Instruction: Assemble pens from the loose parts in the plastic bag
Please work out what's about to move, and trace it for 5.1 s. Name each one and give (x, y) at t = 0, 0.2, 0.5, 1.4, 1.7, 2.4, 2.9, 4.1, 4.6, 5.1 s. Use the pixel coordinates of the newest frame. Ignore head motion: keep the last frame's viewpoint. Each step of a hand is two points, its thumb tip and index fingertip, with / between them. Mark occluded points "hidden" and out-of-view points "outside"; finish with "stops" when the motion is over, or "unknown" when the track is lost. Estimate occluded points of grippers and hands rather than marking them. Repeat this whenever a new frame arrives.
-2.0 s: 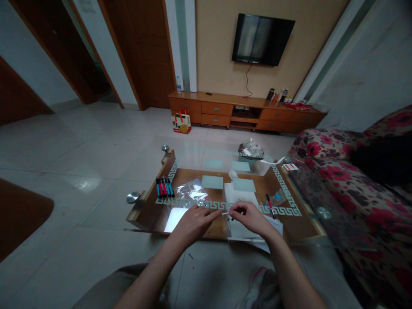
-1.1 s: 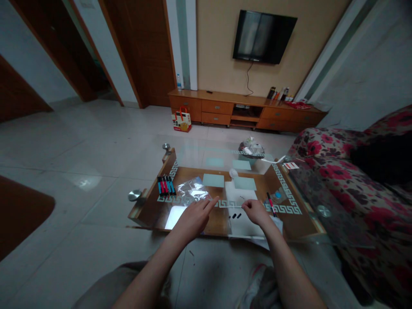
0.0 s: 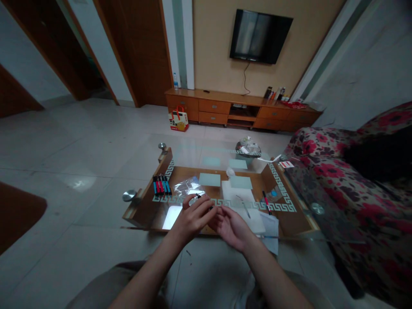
blue and black pen barrel: (198, 197) (201, 198) (203, 200) (208, 204) (207, 208) (207, 204) (207, 211) (207, 209) (208, 206) (212, 206)
left hand: (209, 214)/(219, 211) (209, 216)/(220, 214) (205, 210)/(215, 207) (208, 208)/(209, 200) (208, 208)/(207, 204) (207, 207)/(206, 204) (202, 228)/(201, 205) (206, 227)/(210, 205) (207, 227)/(211, 214) (202, 218)/(213, 214)
right hand: (221, 206)/(217, 209) (218, 210)/(215, 210) (220, 212)/(215, 207) (241, 204)/(238, 203) (238, 207)/(237, 207) (245, 204)/(244, 207) (242, 212)/(239, 209) stops

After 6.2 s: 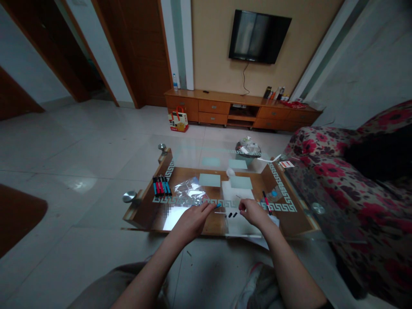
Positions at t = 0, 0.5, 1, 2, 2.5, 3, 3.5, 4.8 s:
blue and black pen barrel: (217, 206) (215, 206) (219, 212) (222, 214) (214, 206) (213, 206) stops
white pen refill: (221, 213) (221, 213) (221, 213) (221, 213) (221, 213) (221, 213) (221, 213) (219, 201)
left hand: (202, 217)/(216, 206) (212, 214)/(218, 202) (221, 220)/(221, 212) (222, 224)/(224, 214) (218, 212)/(216, 208) (216, 211)/(215, 206) (216, 211)/(215, 206) (216, 211)/(215, 201)
right hand: (243, 212)/(241, 211) (243, 207)/(239, 206) (233, 202)/(233, 201) (228, 209)/(227, 208) (243, 206)/(241, 206) (240, 211)/(237, 212) (238, 211)/(237, 213) (227, 214)/(228, 217)

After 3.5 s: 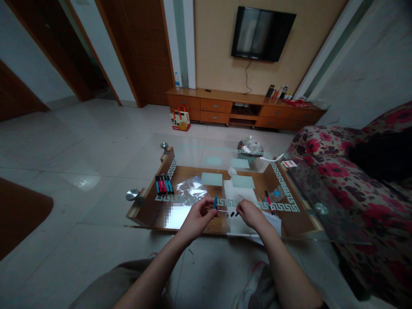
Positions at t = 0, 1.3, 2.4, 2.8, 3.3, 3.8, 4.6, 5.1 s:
blue and black pen barrel: (215, 204) (216, 202) (219, 205) (224, 210) (221, 207) (222, 209) (224, 213) (224, 213)
white pen refill: (223, 212) (222, 200) (231, 199) (233, 199) (237, 195) (237, 196) (232, 203) (230, 206)
left hand: (218, 210)/(217, 205) (218, 210)/(217, 200) (219, 211)/(220, 204) (223, 218)/(225, 209) (220, 214)/(222, 207) (221, 215)/(224, 208) (223, 219)/(227, 217) (224, 220)/(225, 222)
right hand: (240, 210)/(239, 212) (229, 213)/(230, 216) (238, 195)/(239, 201) (241, 193)/(239, 197) (252, 186)/(250, 189) (250, 188)/(249, 188) (235, 199)/(234, 200) (233, 201)/(233, 205)

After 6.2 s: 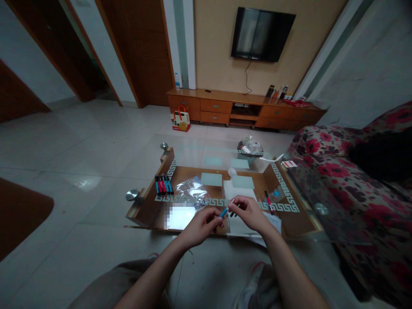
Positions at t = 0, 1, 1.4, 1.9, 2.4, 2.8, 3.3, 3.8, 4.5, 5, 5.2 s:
blue and black pen barrel: (223, 214) (223, 213) (223, 216) (221, 216) (222, 214) (222, 217) (220, 230) (216, 227) (214, 225) stops
white pen refill: (229, 208) (229, 206) (229, 207) (227, 207) (230, 204) (225, 207) (220, 210) (216, 209) (215, 207) stops
left hand: (223, 219)/(223, 222) (223, 216)/(223, 220) (224, 220)/(224, 224) (222, 219)/(222, 223) (222, 217)/(222, 222) (223, 222)/(222, 225) (224, 227)/(226, 210) (221, 216)/(222, 209) stops
right hand: (229, 205)/(231, 210) (230, 204)/(230, 209) (227, 208)/(230, 213) (227, 208)/(228, 212) (229, 206)/(229, 210) (226, 208)/(227, 213) (218, 216)/(221, 220) (246, 193)/(243, 195) (244, 206)/(237, 201) (245, 206)/(240, 206) (247, 208)/(242, 206)

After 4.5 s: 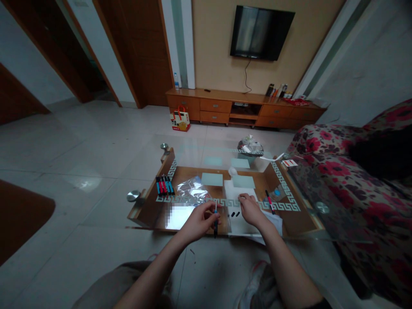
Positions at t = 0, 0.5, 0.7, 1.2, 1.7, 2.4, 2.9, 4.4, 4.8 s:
blue and black pen barrel: (216, 225) (215, 223) (215, 223) (213, 228) (215, 231) (214, 236) (214, 238) (216, 232) (216, 232)
white pen refill: (216, 207) (216, 206) (216, 206) (216, 209) (220, 212) (222, 214) (223, 215) (222, 213) (221, 211)
left hand: (221, 214)/(222, 208) (220, 214)/(221, 207) (220, 214)/(221, 209) (219, 218)/(221, 212) (222, 221)/(224, 213) (222, 226)/(226, 216) (224, 227)/(228, 217) (223, 223)/(225, 206) (223, 222)/(223, 204)
right hand: (244, 205)/(237, 201) (246, 206)/(241, 205) (248, 207)/(242, 205) (249, 208)/(247, 202) (240, 194)/(242, 190) (228, 203)/(228, 200) (228, 205)/(227, 202) (227, 208)/(234, 203) (241, 197)/(242, 195)

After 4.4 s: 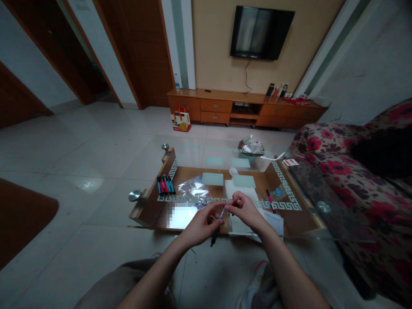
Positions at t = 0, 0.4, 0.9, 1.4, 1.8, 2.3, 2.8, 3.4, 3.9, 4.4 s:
blue and black pen barrel: (216, 231) (216, 231) (217, 231) (216, 231) (216, 232) (216, 231) (216, 232) (215, 228) (216, 223) (218, 222)
black pen tip: (238, 213) (238, 213) (238, 213) (238, 213) (238, 211) (232, 198) (231, 200) (226, 212) (224, 214) (225, 216)
left hand: (224, 222)/(225, 205) (223, 220)/(224, 203) (223, 220)/(224, 205) (223, 221)/(224, 206) (223, 220)/(223, 206) (224, 221)/(225, 208) (225, 222)/(225, 210) (225, 222)/(224, 212) stops
right hand: (227, 207)/(234, 202) (241, 196)/(243, 194) (245, 216)/(237, 207) (244, 216)/(239, 210) (242, 211)/(239, 209) (237, 195)/(237, 192) (236, 196)/(235, 194) (229, 206)/(227, 204) (228, 210)/(226, 209) (227, 208)/(230, 218)

